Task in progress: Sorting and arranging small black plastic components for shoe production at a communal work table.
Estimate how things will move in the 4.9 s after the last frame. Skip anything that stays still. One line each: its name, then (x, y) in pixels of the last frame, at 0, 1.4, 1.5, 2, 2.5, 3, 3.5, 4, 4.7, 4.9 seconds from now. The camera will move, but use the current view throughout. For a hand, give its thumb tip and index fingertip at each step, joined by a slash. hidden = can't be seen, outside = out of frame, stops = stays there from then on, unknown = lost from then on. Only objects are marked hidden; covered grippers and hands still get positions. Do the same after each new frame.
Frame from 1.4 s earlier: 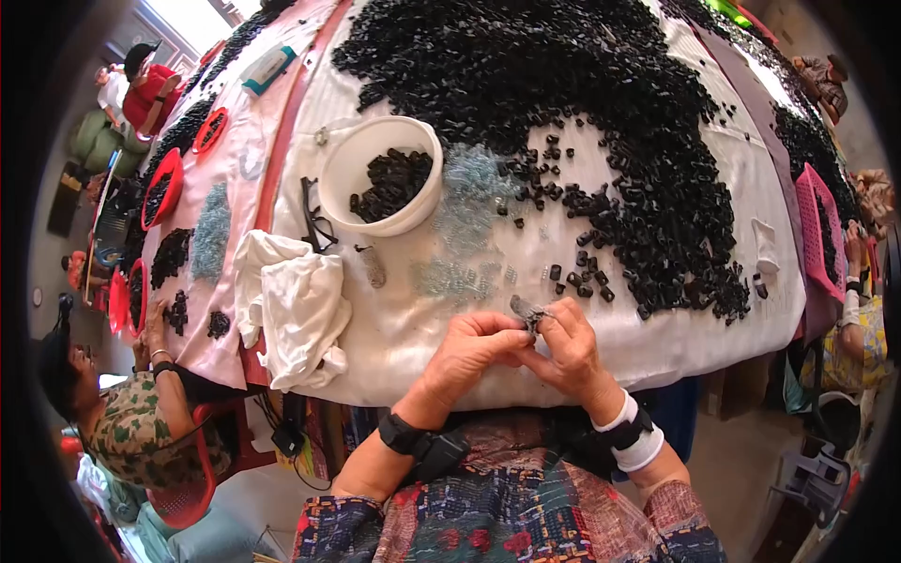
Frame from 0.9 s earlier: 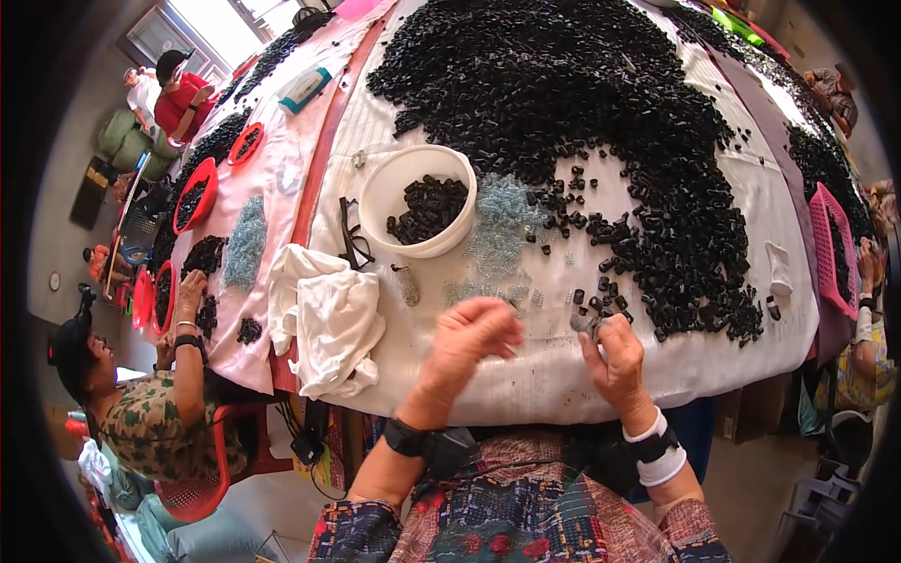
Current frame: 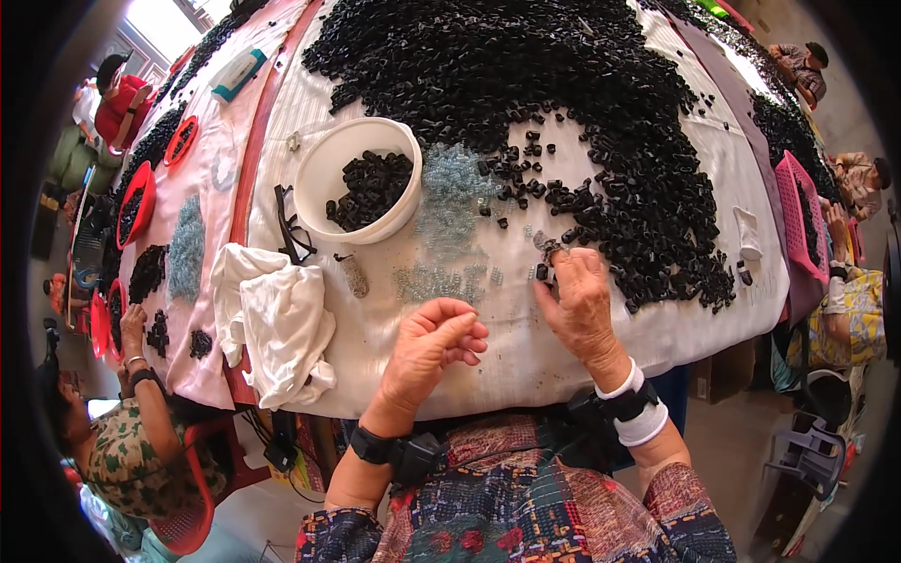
small black plastic barrel: (543, 273) (500, 318) (490, 314) (496, 318) (517, 322) (522, 329) (523, 329) (522, 326) (514, 323) (515, 324)
left hand: (463, 313)/(469, 311) (498, 326)/(501, 319) (487, 322)/(490, 313) (492, 327)/(494, 316) (516, 331)/(516, 319) (522, 337)/(521, 325) (520, 338)/(522, 325) (521, 336)/(522, 322) (510, 335)/(511, 321) (510, 335)/(511, 321)
right hand: (543, 284)/(550, 257) (524, 333)/(529, 302) (539, 305)/(548, 278) (532, 296)/(528, 275) (527, 319)/(538, 279) (534, 326)/(545, 292) (534, 328)/(544, 292) (533, 329)/(548, 298) (578, 295)/(581, 284) (565, 287)/(565, 277)

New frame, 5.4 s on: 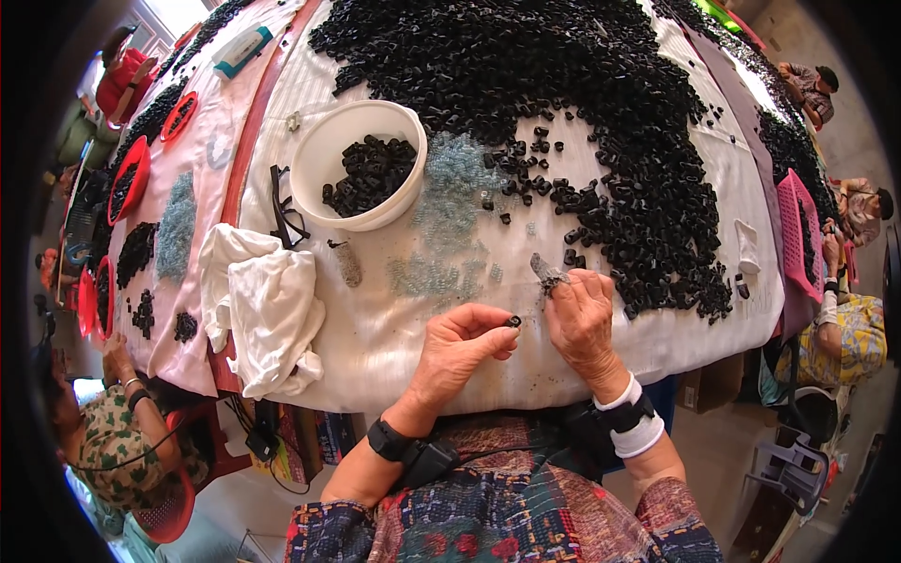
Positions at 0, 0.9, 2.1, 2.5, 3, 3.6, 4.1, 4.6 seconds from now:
small black plastic cap: (540, 296) (524, 313) (519, 319) (521, 314) (518, 312) (515, 309) hidden hidden
left hand: (507, 331)/(508, 319) (512, 332)/(513, 318) (511, 335)/(512, 321) (511, 324)/(512, 319) (509, 318)/(512, 314) (509, 311)/(511, 312) (509, 314)/(513, 317) (517, 319)/(519, 324)
right hand: (554, 297)/(550, 281) (534, 320)/(541, 288) (531, 322)/(535, 307) (529, 335)/(535, 313) (523, 332)/(532, 305) (512, 332)/(528, 301) (507, 336)/(524, 314) (512, 336)/(528, 318)

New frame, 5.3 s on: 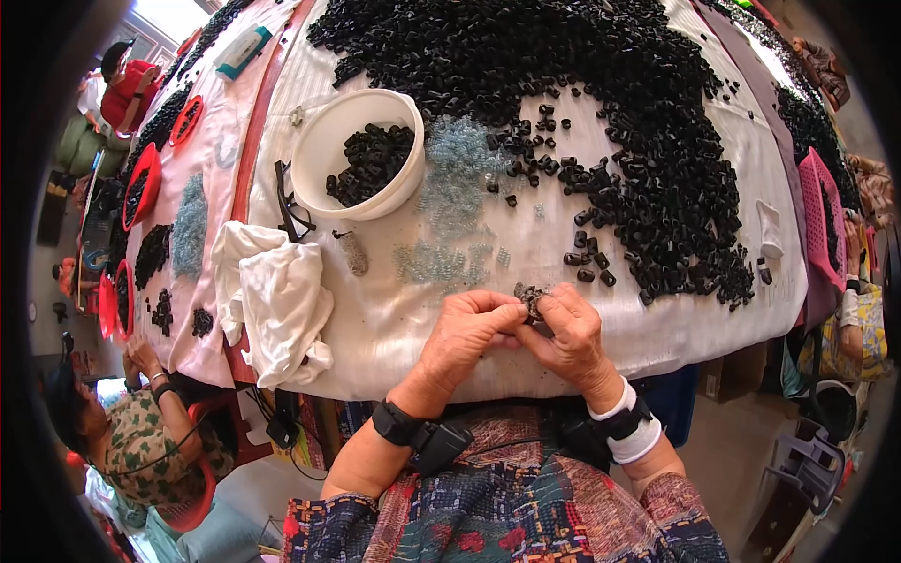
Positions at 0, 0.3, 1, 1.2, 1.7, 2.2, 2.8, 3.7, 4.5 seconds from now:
small black plastic barrel: (531, 318) (533, 317) (402, 190) hidden hidden hidden hidden hidden hidden
small black plastic barrel: hidden hidden (571, 260) (556, 262) (549, 260) (512, 278) (503, 281) (488, 286) (509, 288)
left hand: (517, 305)/(520, 307) (520, 309)/(525, 310) (396, 202)/(406, 198) (364, 171)/(380, 177) (467, 281)/(475, 278) (506, 288)/(509, 282) (479, 282)/(480, 280) (473, 291)/(479, 283) (509, 296)/(508, 283)
right hand: (521, 323)/(537, 312) (527, 321)/(545, 309) (594, 265)/(603, 241) (576, 276)/(580, 253) (560, 266)/(560, 244) (539, 287)/(535, 269) (509, 297)/(512, 273) (513, 264)/(515, 235) (525, 284)/(532, 276)

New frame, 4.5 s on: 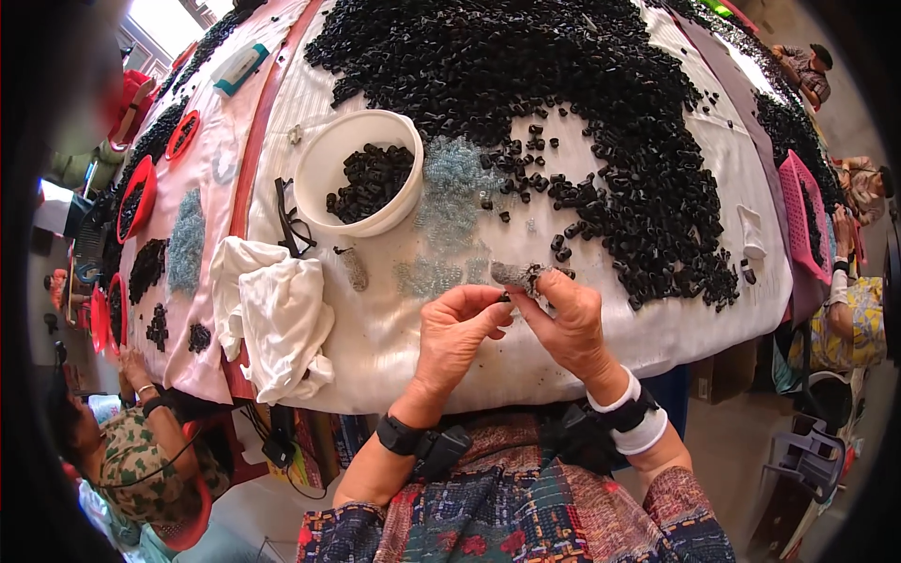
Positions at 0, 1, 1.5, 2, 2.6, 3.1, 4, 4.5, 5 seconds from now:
small black plastic barrel: (504, 298) (516, 303) (513, 305) (514, 306) (513, 306) (523, 309) (521, 316) stops
left hand: (504, 306)/(503, 295) (515, 314)/(513, 300) (511, 316)/(511, 303) (510, 317)/(509, 305) (511, 315)/(510, 304) (520, 320)/(520, 307) (519, 325)/(518, 314) (521, 325)/(519, 317) (520, 315)/(522, 312)
right hand: (519, 295)/(525, 286) (536, 306)/(536, 287) (594, 273)/(600, 256) (569, 278)/(570, 260) (557, 276)/(555, 261) (538, 303)/(540, 282) (539, 316)/(542, 302) (545, 322)/(543, 312) (543, 320)/(539, 309)

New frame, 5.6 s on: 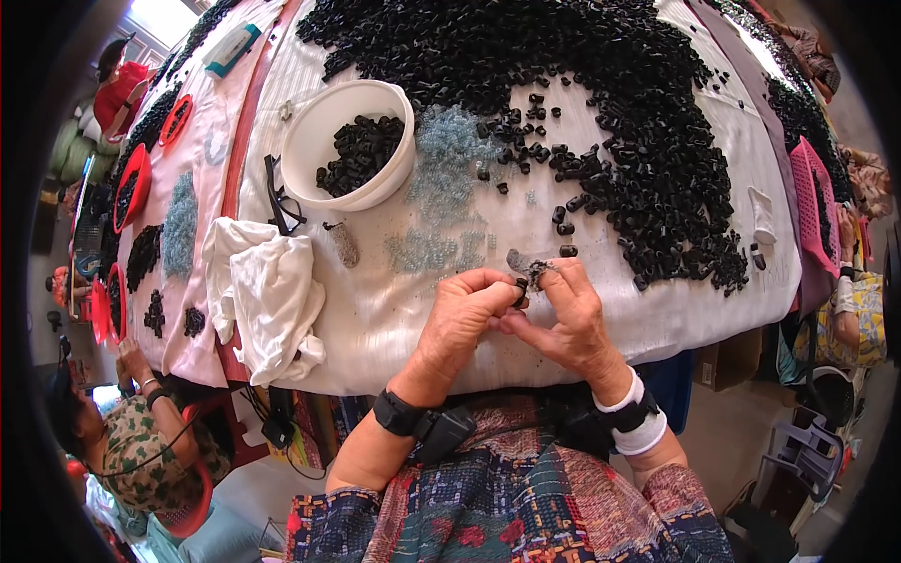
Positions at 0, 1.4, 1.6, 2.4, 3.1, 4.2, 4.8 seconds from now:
small black plastic barrel: (521, 297) (527, 311) hidden hidden hidden (501, 286) (501, 285)
small black plastic cap: (521, 283) hidden hidden hidden hidden (539, 283) (540, 279)
left hand: (511, 287)/(516, 286) (517, 302)/(519, 301) (523, 308)/(522, 303) (511, 308)/(511, 303) (515, 305)/(517, 301) (496, 294)/(497, 280) (494, 296)/(497, 281)
right hand: (518, 311)/(534, 278) (525, 311)/(544, 300) (524, 311)/(543, 299) (509, 321)/(529, 303) (519, 316)/(534, 303) (579, 272)/(584, 256) (547, 292)/(541, 280)

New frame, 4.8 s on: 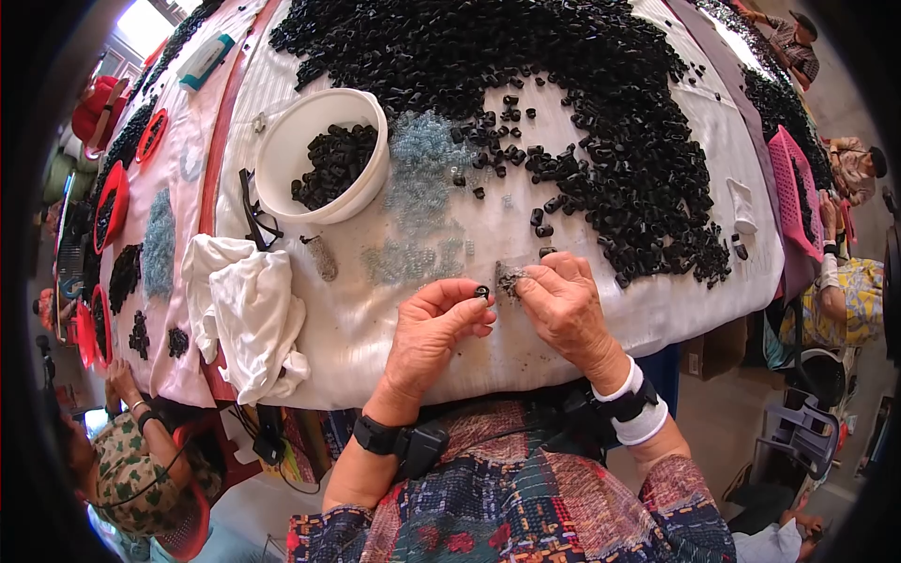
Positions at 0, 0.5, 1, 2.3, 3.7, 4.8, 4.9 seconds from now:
small black plastic barrel: (481, 291) (495, 298) (505, 298) (505, 305) (509, 307) hidden hidden
small black plastic cap: (521, 284) (522, 280) (510, 287) (504, 293) (513, 302) hidden hidden
left hand: (475, 303)/(478, 288) (488, 308)/(491, 295) (500, 308)/(502, 296) (500, 298)/(504, 297) (495, 298)/(502, 301) (317, 164)/(332, 171) (343, 182)/(355, 182)
right hand: (528, 296)/(522, 284) (525, 286)/(534, 254) (518, 293)/(530, 258) (498, 318)/(514, 283) (504, 314)/(526, 303) (541, 298)/(542, 281) (539, 300)/(538, 281)

